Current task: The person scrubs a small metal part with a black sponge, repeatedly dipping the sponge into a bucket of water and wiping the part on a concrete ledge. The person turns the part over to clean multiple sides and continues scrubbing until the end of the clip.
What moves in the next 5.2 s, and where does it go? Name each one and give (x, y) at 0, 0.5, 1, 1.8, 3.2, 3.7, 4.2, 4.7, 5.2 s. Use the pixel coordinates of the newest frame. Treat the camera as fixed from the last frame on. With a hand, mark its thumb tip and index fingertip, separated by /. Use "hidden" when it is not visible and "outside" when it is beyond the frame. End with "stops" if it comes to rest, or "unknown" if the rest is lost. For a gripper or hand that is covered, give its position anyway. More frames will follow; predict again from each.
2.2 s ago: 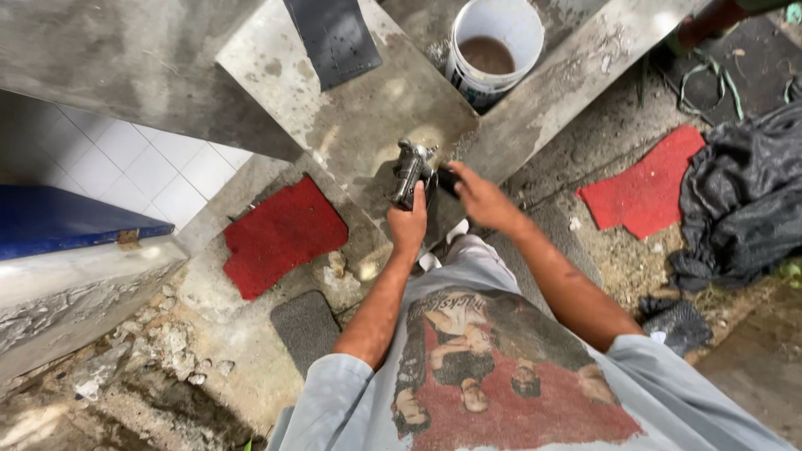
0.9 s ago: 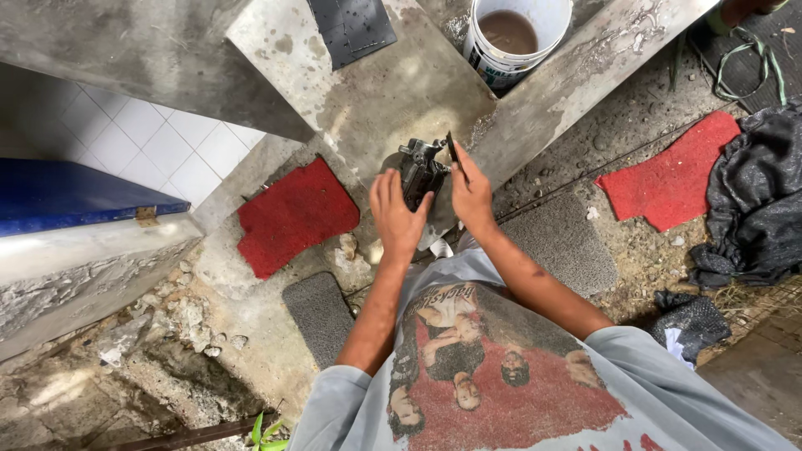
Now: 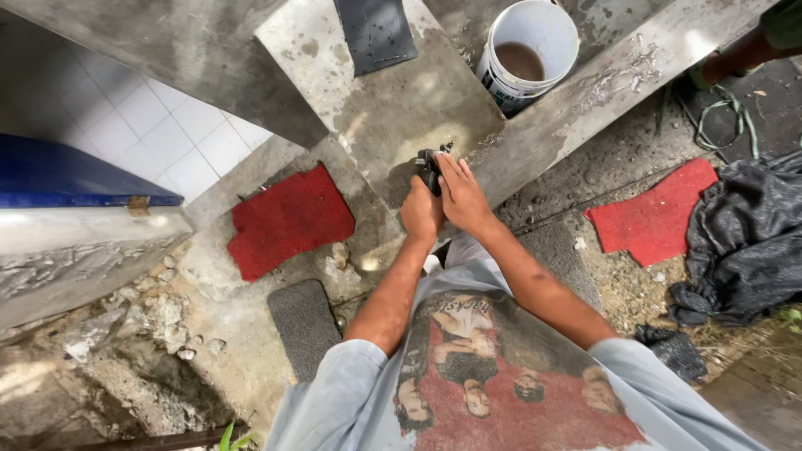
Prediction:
left hand: (443, 181)/(423, 188) (441, 182)/(421, 186) (441, 177)/(418, 183) (442, 178)/(419, 181) (434, 161)/(413, 144) (445, 172)/(415, 149) (444, 173)/(416, 155) stops
right hand: (443, 178)/(439, 155) (442, 186)/(438, 160) (445, 180)/(438, 154) (444, 178)/(437, 153) (444, 172)/(439, 142) (446, 152)/(444, 132) (443, 167)/(437, 140) (446, 172)/(439, 145) (449, 176)/(440, 149)

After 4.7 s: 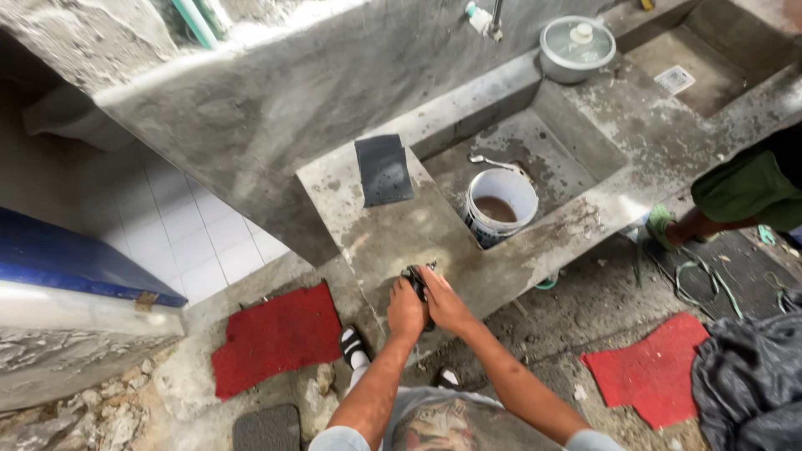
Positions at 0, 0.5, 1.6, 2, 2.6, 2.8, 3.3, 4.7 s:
left hand: (426, 293)/(405, 277) (427, 296)/(405, 277) (428, 297)/(405, 277) (428, 300)/(406, 280) (423, 298)/(411, 289) (423, 294)/(410, 282) (423, 294)/(410, 285) (442, 299)/(402, 279)
right hand: (428, 292)/(424, 269) (430, 295)/(424, 273) (432, 295)/(427, 272) (432, 298)/(425, 275) (433, 300)/(426, 276) (434, 294)/(425, 270) (431, 297)/(425, 273) (482, 205)/(480, 207)

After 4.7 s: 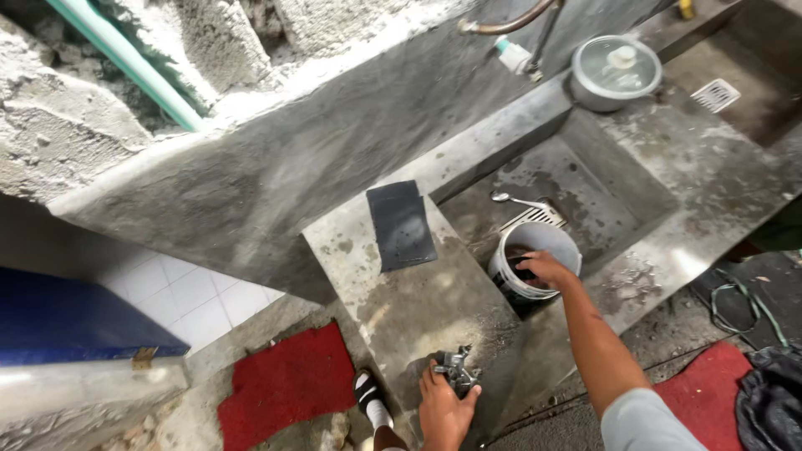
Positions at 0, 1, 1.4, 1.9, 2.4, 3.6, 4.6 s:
small black scrubbing sponge: (521, 267) (459, 376) (464, 387) (460, 382) (457, 384) (462, 374) (460, 377)
left hand: (478, 387)/(430, 359) (469, 364)/(427, 349) (456, 365)/(424, 349) (463, 363)/(429, 350) (466, 366)/(425, 350) (457, 370)/(428, 347) (450, 368)/(429, 351)
right hand: (514, 262)/(511, 261) (468, 379)/(457, 365) (472, 392)/(457, 378) (469, 388)/(456, 372) (464, 390)/(450, 374) (467, 390)/(459, 360) (468, 391)/(460, 364)

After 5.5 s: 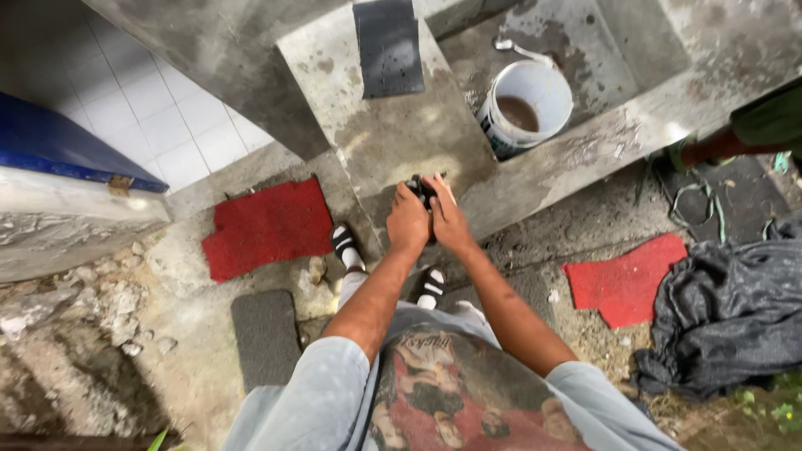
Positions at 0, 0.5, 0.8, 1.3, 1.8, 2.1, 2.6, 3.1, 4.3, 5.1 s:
small black scrubbing sponge: (430, 189) (438, 193) (439, 193) (427, 187) (463, 193) (437, 210) (422, 200) hidden hidden hidden
left hand: (428, 203)/(402, 182) (435, 205)/(402, 184) (438, 207)/(403, 185) (423, 195)/(400, 179) (426, 199)/(408, 184) (417, 188)/(401, 183) (400, 189)/(396, 192) (420, 192)/(402, 192) (417, 198)/(407, 198) (393, 207)/(408, 213)
right hand: (436, 206)/(429, 184) (438, 196)/(434, 177) (437, 193)/(435, 174) (434, 195)/(432, 175) (460, 199)/(457, 181) (435, 222)/(447, 192) (425, 222)/(433, 193) (433, 233)/(438, 204) (419, 245)/(441, 215) (406, 242)/(425, 208)

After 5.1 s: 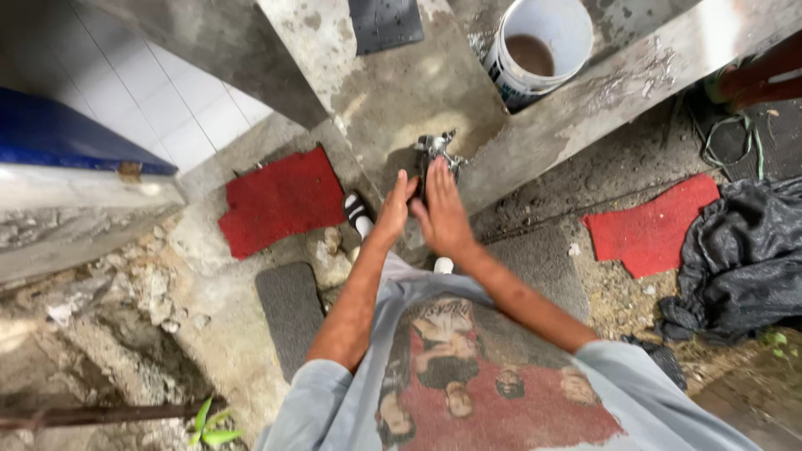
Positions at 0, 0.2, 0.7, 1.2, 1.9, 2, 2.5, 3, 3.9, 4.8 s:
left hand: (400, 172)/(417, 176) (403, 166)/(421, 174) (408, 164)/(419, 171) (407, 160)/(416, 166) (408, 156)/(416, 164) (408, 157)/(417, 166) (408, 159)/(423, 185) (410, 163)/(421, 181) (439, 204)/(411, 166) (453, 198)/(414, 168)
right hand: (415, 208)/(434, 171) (418, 209)/(434, 173) (414, 205)/(436, 163) (412, 222)/(431, 179) (416, 201)/(435, 162) (413, 214)/(430, 173) (412, 211)/(434, 167) (421, 185)/(439, 149) (439, 193)/(441, 146) (453, 170)/(447, 146)

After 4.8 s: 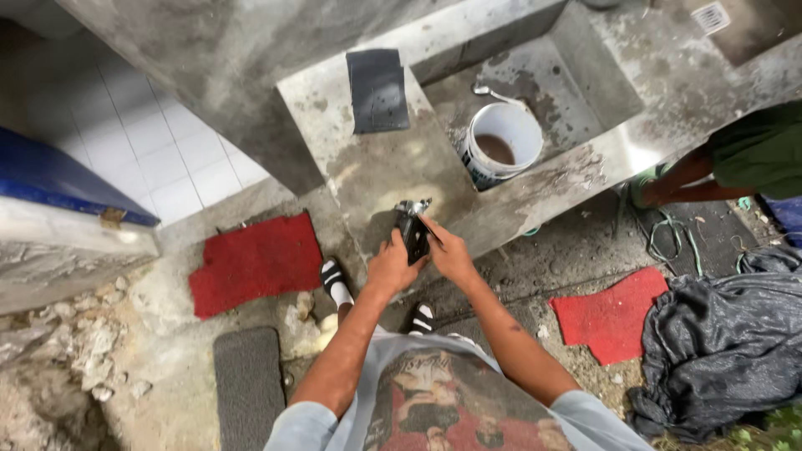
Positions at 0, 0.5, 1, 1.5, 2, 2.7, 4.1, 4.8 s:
small black scrubbing sponge: (426, 227) (469, 253) (488, 157) (497, 167) (504, 177) (491, 145) (432, 194) (504, 147)
left hand: (426, 261)/(393, 233) (418, 243)/(395, 232) (427, 249)/(403, 255) (432, 221)/(414, 223) (425, 208)/(405, 214) (430, 225)/(403, 234) (434, 215)/(408, 204) (438, 229)/(403, 210)
right hand: (427, 236)/(423, 215) (473, 259)/(468, 250) (492, 155)/(483, 151) (492, 153)/(495, 152) (487, 162)/(487, 163) (485, 133)/(482, 133) (439, 184)/(431, 181) (495, 140)/(500, 129)

